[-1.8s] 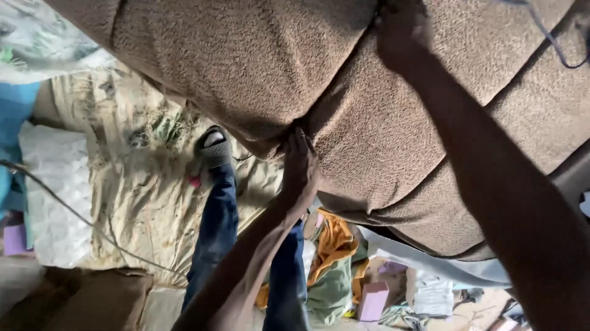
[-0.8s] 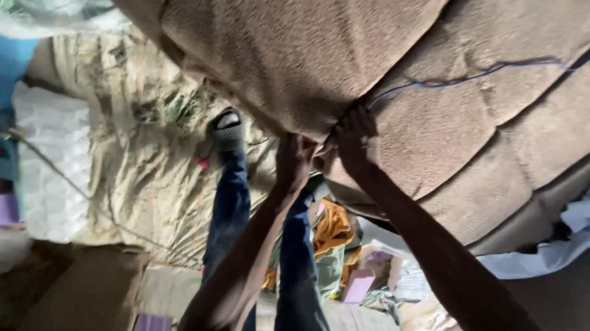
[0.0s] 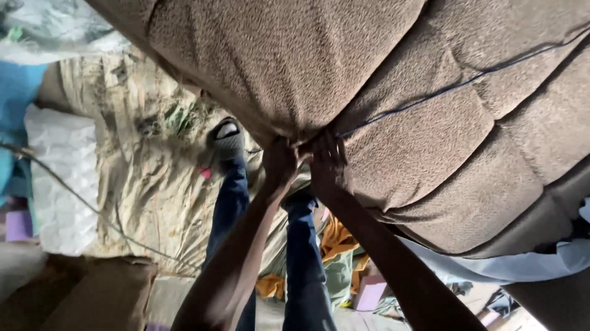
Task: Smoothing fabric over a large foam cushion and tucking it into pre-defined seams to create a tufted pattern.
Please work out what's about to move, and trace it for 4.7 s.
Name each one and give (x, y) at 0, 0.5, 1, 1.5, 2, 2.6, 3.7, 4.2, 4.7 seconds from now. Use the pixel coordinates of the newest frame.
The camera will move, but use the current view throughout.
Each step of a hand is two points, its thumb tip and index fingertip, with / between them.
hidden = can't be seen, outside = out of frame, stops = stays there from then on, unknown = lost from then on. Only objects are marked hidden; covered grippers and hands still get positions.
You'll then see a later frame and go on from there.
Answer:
brown textured fabric cushion cover: (387, 83) (402, 86) (400, 123) (414, 115) (387, 129) (362, 120) (375, 84) (337, 32) outside
thin blue cord: (475, 77) (475, 87) (479, 105) (482, 122) (516, 89) stops
left hand: (299, 146)/(293, 146) (299, 148)/(290, 149) (330, 164)/(332, 156) (346, 122)/(371, 102) (306, 165)/(301, 160) (292, 145)/(286, 146) (265, 162)/(256, 153) outside outside
right hand: (306, 157)/(312, 142) (312, 171)/(309, 155) unknown

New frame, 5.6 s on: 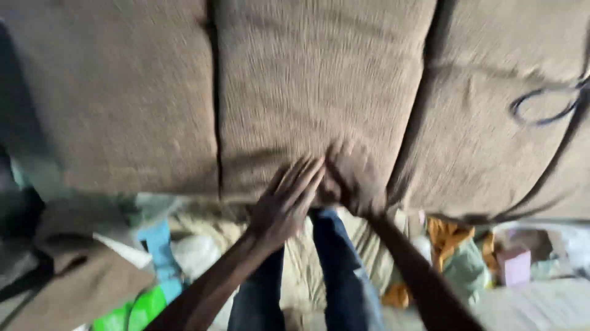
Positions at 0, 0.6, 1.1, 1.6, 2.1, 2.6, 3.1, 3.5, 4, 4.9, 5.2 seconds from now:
brown textured fabric cushion cover: (323, 97) (363, 91) (366, 94) (364, 84) (310, 113) (288, 92) (299, 91) (321, 81) (336, 75) outside outside
left hand: (313, 191)/(319, 166) (363, 83)/(359, 46) (357, 72)/(353, 54) (357, 73)/(348, 52) (269, 183)/(279, 163) (261, 68)/(256, 26) (261, 69)/(257, 41) (235, 40)/(246, 53) (230, 28)/(225, 34) (231, 24)/(215, 17) (291, 42)/outside
right hand: (329, 188)/(333, 157) (374, 86)/(376, 53) (381, 73)/(373, 65) (404, 73)/(403, 52) (283, 212)/(278, 193) (261, 79)/(259, 42) (263, 57)/(262, 44) (328, 55)/(318, 43) (423, 55)/(423, 50) (408, 55)/(406, 53) (369, 60)/(380, 14)

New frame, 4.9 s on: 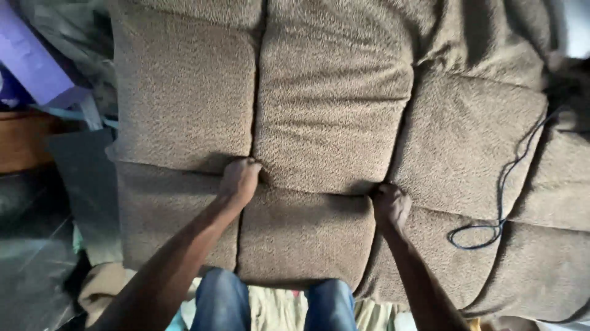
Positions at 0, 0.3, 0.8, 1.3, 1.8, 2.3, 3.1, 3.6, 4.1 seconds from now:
brown textured fabric cushion cover: (355, 138) (340, 141) (337, 135) (339, 137) (339, 134) (337, 142) (349, 141) (357, 132) (354, 137)
left hand: (256, 162)/(246, 152) (293, 203)/(294, 182) (354, 83)/(353, 51) (352, 80)/(351, 61) (352, 82)/(356, 74) (364, 91)/(363, 69) unknown
right hand: (377, 188)/(376, 185) (344, 206)/(349, 184) (358, 83)/(369, 53) (364, 82)/(365, 66) (372, 78)/(379, 60) (369, 73)/(366, 67) (400, 60)/(396, 65) (404, 57)/(400, 60) (389, 111)/(397, 96)

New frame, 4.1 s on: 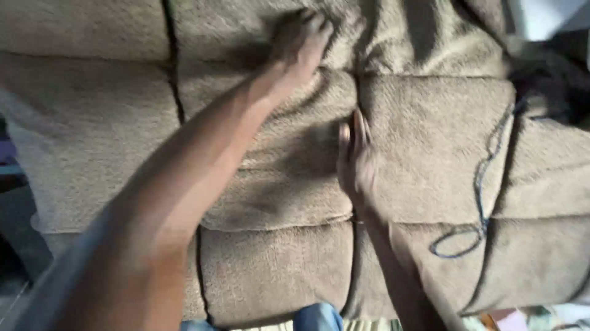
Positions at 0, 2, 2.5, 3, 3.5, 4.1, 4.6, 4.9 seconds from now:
brown textured fabric cushion cover: (313, 147) (274, 157) (275, 152) (275, 142) (260, 163) (257, 135) (293, 128) (299, 118)
left hand: (319, 32)/(326, 16) (226, 37)/(231, 13) (240, 71)/(233, 63) (235, 73)/(224, 66) (179, 74)/(178, 52) (170, 46)/(179, 60) (204, 46)/(211, 55) (204, 58)/(202, 68)
right hand: (343, 116)/(354, 94) (227, 105)/(235, 61) (237, 70)/(237, 70) (272, 65)/(274, 60) (192, 91)/(186, 64) (184, 58)/(180, 57) (322, 58)/(320, 49) (346, 50)/(350, 44)

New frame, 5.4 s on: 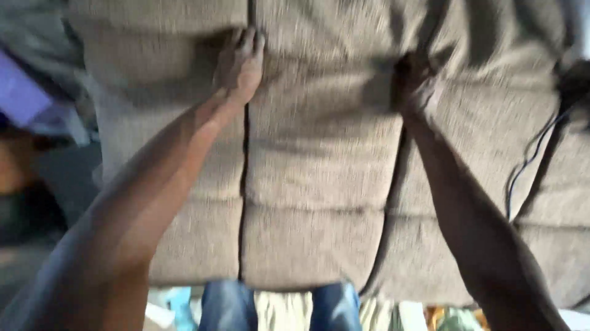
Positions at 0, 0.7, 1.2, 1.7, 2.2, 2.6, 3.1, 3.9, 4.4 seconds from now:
brown textured fabric cushion cover: (336, 138) (349, 148) (351, 157) (359, 155) (361, 137) (351, 154) (348, 208) (356, 191) (356, 199)
left hand: (259, 53)/(257, 42) (254, 145)/(250, 113) (253, 183)/(249, 155) (248, 187)/(242, 174) (257, 177)/(257, 189) (252, 180)/(248, 187) (283, 232)/(276, 215) (290, 214)/(279, 194) (300, 229)/(293, 199)
right hand: (409, 66)/(404, 68) (364, 181)/(393, 162) (368, 217)/(385, 192) (392, 194)/(386, 193) (393, 193)/(389, 197) (381, 192)/(379, 194) (354, 238)/(359, 222) (343, 226)/(351, 210) (355, 243)/(355, 229)

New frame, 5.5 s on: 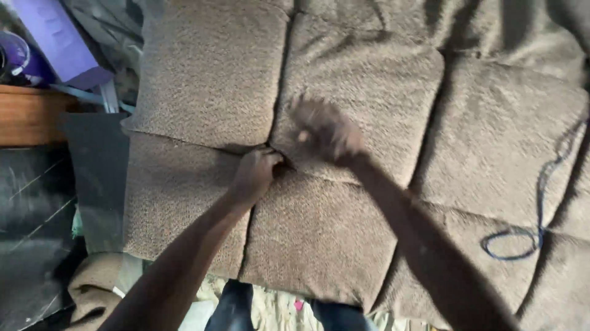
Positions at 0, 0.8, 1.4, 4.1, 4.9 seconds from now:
brown textured fabric cushion cover: (364, 133) (343, 106) (353, 97) (360, 123) (369, 108)
left hand: (280, 159)/(285, 162) (263, 145)/(270, 159) (266, 142)/(268, 152) (383, 56)/(384, 44) (387, 55)/(383, 43)
right hand: (297, 133)/(295, 102) outside/(294, 2) (314, 16)/(310, 25) (409, 19)/(411, 28) (415, 39)/(405, 40)

